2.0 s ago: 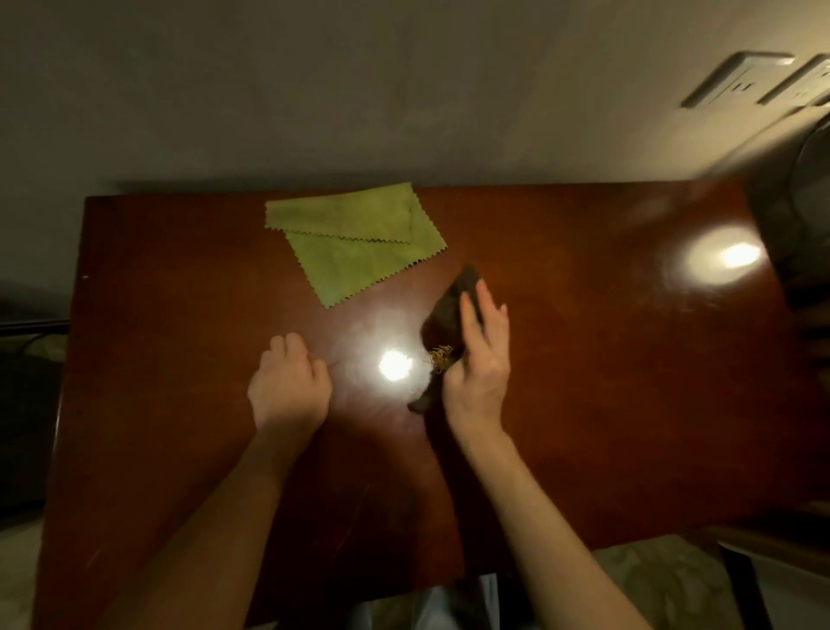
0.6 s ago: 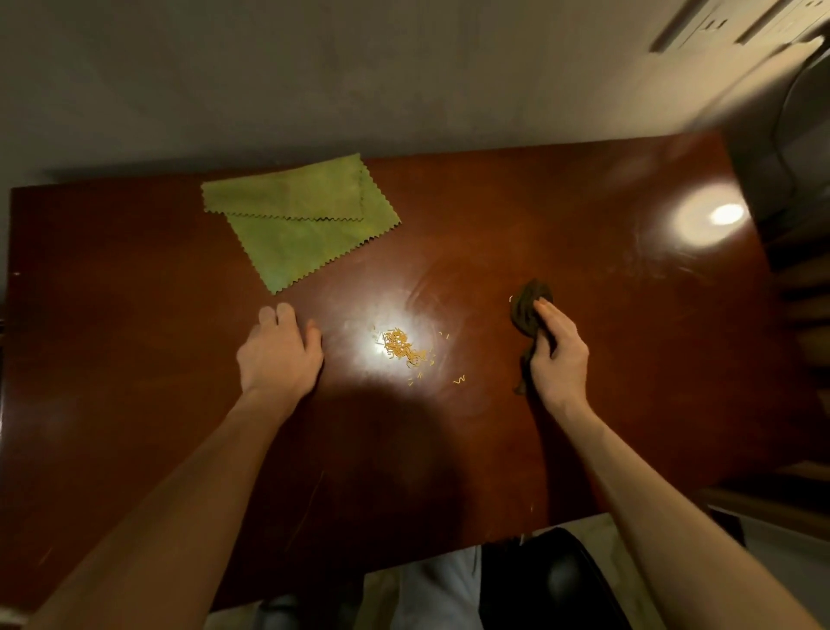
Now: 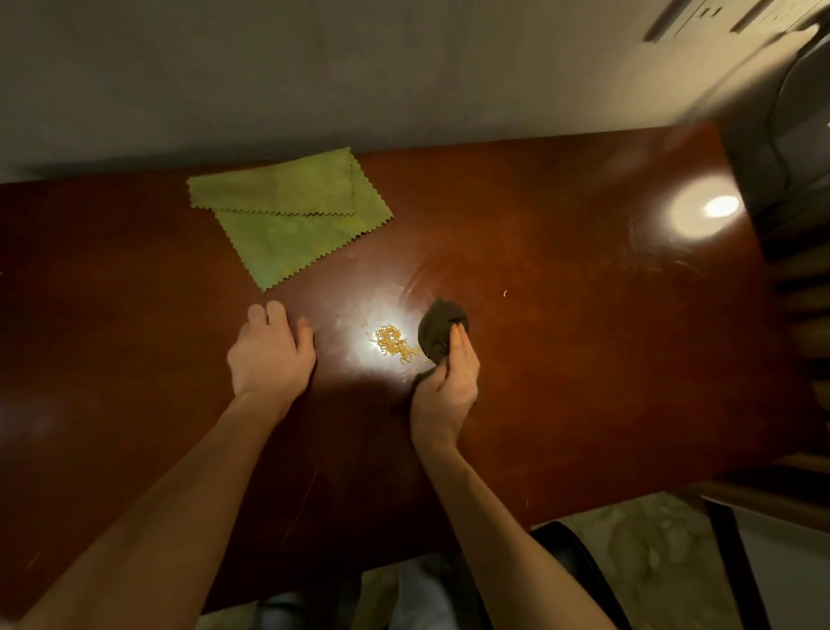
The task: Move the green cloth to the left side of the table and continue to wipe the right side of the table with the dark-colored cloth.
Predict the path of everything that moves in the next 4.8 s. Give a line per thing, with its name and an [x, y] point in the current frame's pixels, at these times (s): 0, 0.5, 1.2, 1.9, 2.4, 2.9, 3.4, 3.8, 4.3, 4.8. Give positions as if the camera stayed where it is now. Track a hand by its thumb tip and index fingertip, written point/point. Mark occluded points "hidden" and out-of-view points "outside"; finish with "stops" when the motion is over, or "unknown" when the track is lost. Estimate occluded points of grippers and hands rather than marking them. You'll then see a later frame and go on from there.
dark brown cloth: [440, 334] [546, 314] [394, 318] [431, 303] [465, 289] [566, 292] [679, 288] [662, 291] [554, 272] [426, 328]
left hand: [300, 318]/[275, 321] [299, 318]/[276, 327] [300, 320]/[275, 321] [298, 316]/[280, 328] [295, 309]/[277, 323] [300, 314]/[292, 328] [566, 317]/[571, 298] [610, 359]/[621, 328] [529, 333]/[529, 322] [275, 303]/[272, 270]
right hand: [449, 369]/[457, 329] [555, 344]/[571, 315] [438, 343]/[411, 308] [471, 327]/[448, 295] [495, 305]/[482, 275] [594, 285]/[580, 263] [729, 264]/[745, 248] [681, 257]/[703, 233] [556, 294]/[552, 258] [436, 326]/[413, 288]

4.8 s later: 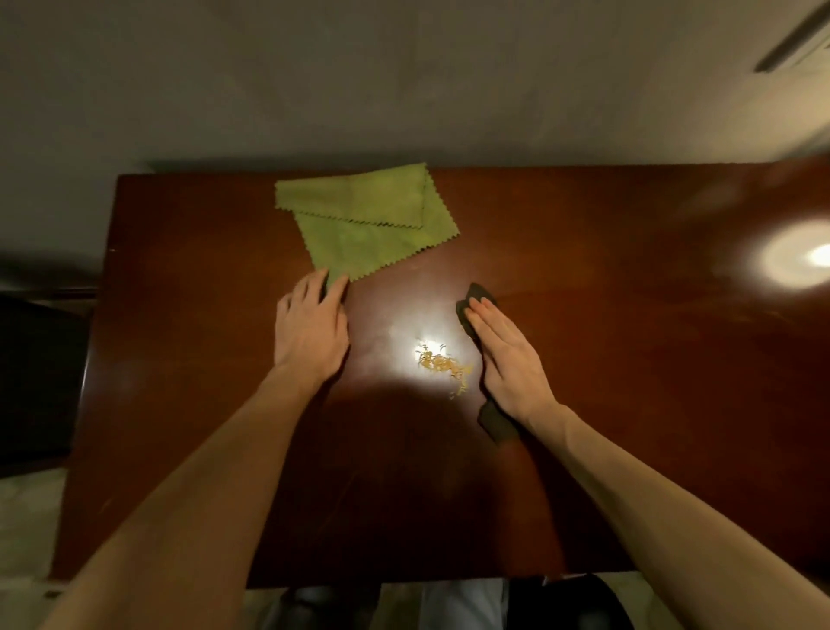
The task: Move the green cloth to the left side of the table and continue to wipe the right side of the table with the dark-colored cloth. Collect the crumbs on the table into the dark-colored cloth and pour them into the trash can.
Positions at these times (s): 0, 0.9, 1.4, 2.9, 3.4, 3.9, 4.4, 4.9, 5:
dark brown cloth: [480, 348] [458, 372] [465, 354] [457, 262] [503, 202] [434, 329] [449, 322] stops
left hand: [339, 305]/[340, 273] [414, 341]/[407, 294] [438, 312]/[444, 311] [454, 233]/[438, 202] [376, 143]/[400, 141] [331, 368]/[343, 366] [413, 409]/[412, 326] [406, 374]/[402, 329] [394, 374]/[390, 330]
right hand: [490, 348]/[472, 306] [470, 333]/[478, 321] [469, 331]/[483, 312] [540, 235]/[524, 223] [602, 191]/[574, 142] [408, 419]/[407, 400] [404, 421]/[426, 332] [427, 376]/[440, 330] [447, 379]/[452, 342]

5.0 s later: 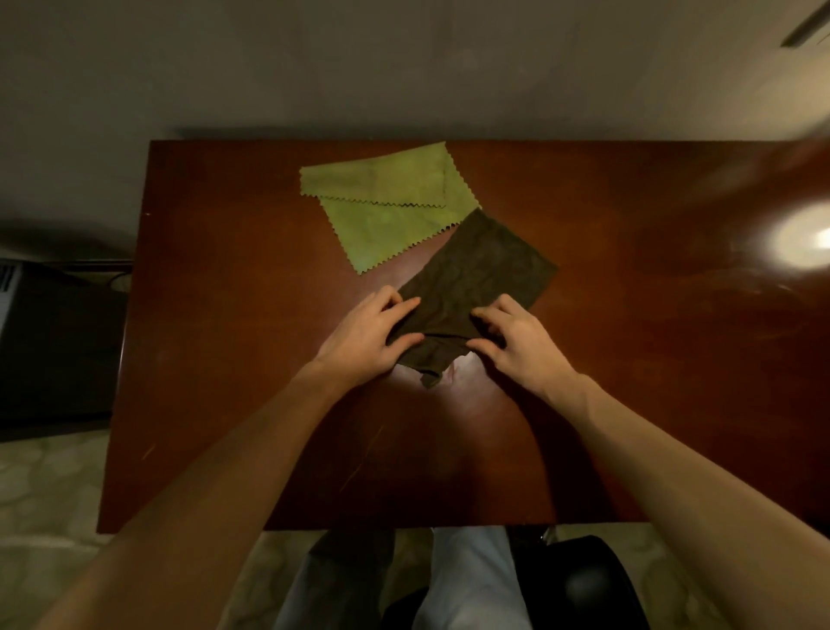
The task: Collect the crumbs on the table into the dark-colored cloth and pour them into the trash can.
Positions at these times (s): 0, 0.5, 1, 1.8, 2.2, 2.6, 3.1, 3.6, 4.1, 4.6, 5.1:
dark brown cloth: [467, 286] [460, 294] [449, 299] [443, 303] [420, 322] [457, 265] [451, 291] [425, 322] [422, 321] [410, 308] [446, 224]
left hand: [420, 335]/[415, 295] [430, 348]/[427, 297] [426, 342]/[428, 324] [406, 333]/[406, 307] [408, 311]/[402, 297] [424, 236]/[449, 265] [433, 294]/[427, 304] [393, 323]/[402, 315] [406, 327]/[409, 328] [348, 294]/[365, 303] [403, 238]/[426, 266]
right hand: [469, 343]/[474, 308] [462, 354]/[464, 290] [445, 357]/[440, 294] [441, 357]/[424, 322] [431, 330]/[423, 321] [468, 266]/[456, 238] [472, 315]/[467, 295] [440, 357]/[436, 321] [425, 357]/[424, 310] [427, 335]/[419, 302] [455, 216]/[450, 202]

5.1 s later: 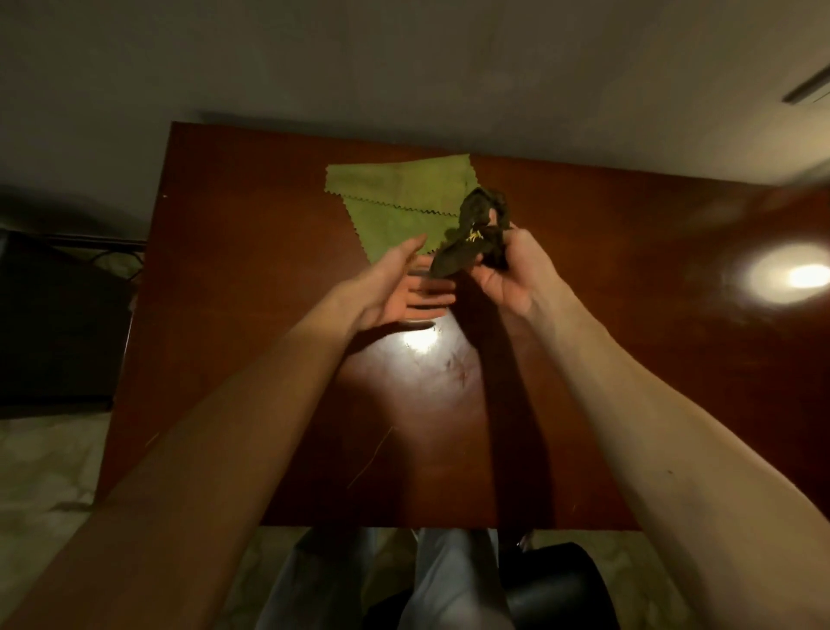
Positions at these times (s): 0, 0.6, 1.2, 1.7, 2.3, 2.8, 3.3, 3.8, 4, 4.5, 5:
dark brown cloth: [472, 235] [435, 294] [396, 346] [327, 298] [229, 282] [45, 368] outside [55, 510] [89, 488] [132, 470] [117, 482]
left hand: [430, 245]/[447, 273] [413, 317]/[420, 297] [349, 289]/[360, 284] [316, 259]/[321, 266] [212, 247]/[246, 267] [19, 364]/[54, 351] outside [28, 515]/[49, 505] [70, 495]/[80, 486] [109, 481]/[116, 477] [93, 487]/[101, 481]
right hand: [481, 229]/[479, 214] [443, 322]/[448, 292] [412, 379]/[402, 348] [322, 311]/[326, 289] [228, 296]/[214, 271] [67, 391]/[22, 379] outside [78, 518]/[51, 504] [109, 498]/[88, 475] [151, 463]/[143, 459] [137, 456]/[148, 457]

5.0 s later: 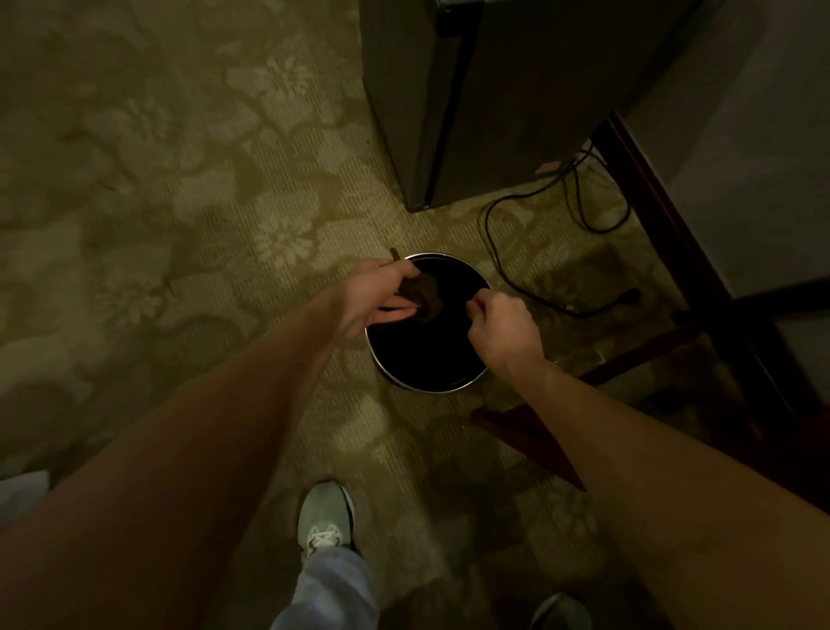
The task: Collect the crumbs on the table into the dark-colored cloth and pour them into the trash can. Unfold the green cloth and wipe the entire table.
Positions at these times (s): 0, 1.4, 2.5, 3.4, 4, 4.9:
dark brown cloth: [425, 296] [461, 295] hidden hidden hidden hidden
right hand: [474, 304]/[475, 317] [503, 309]/[490, 280] unknown

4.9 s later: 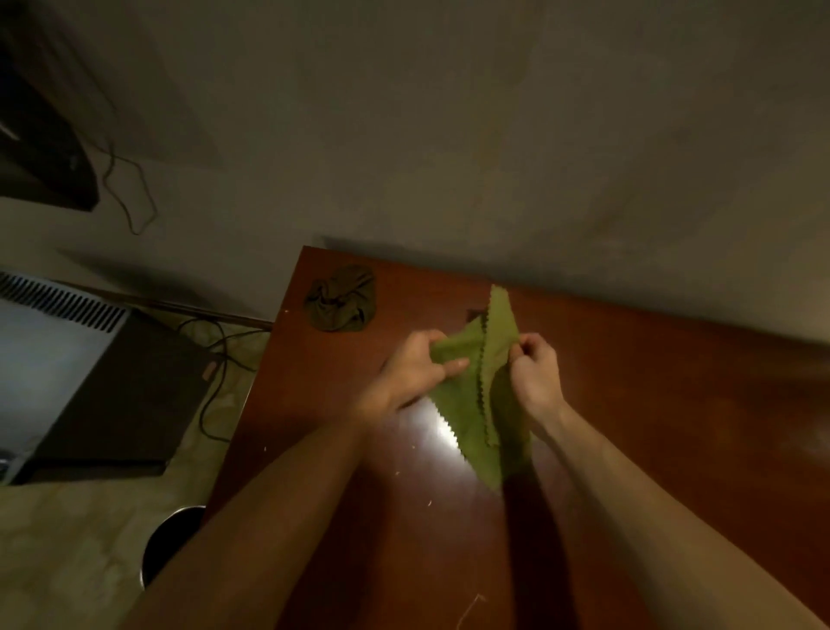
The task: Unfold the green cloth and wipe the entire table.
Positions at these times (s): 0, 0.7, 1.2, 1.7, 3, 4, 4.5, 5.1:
green cloth with zigzag edges: [482, 390] [453, 406] [437, 414] [440, 345] [409, 470] [428, 339] [368, 400] [296, 499]
left hand: [468, 365]/[453, 353] [434, 379]/[420, 362] [420, 377]/[431, 381] [407, 308]/[395, 271] [370, 515]/[370, 470] [407, 356]/[404, 323] [342, 434]/[343, 401] [279, 550]/[264, 513]
right hand: [510, 350]/[503, 352] [510, 375]/[512, 360] [482, 394]/[492, 379] [500, 352]/[512, 315] [387, 527]/[401, 480] [421, 362]/[423, 327] [366, 450]/[356, 402] [329, 554]/[277, 507]

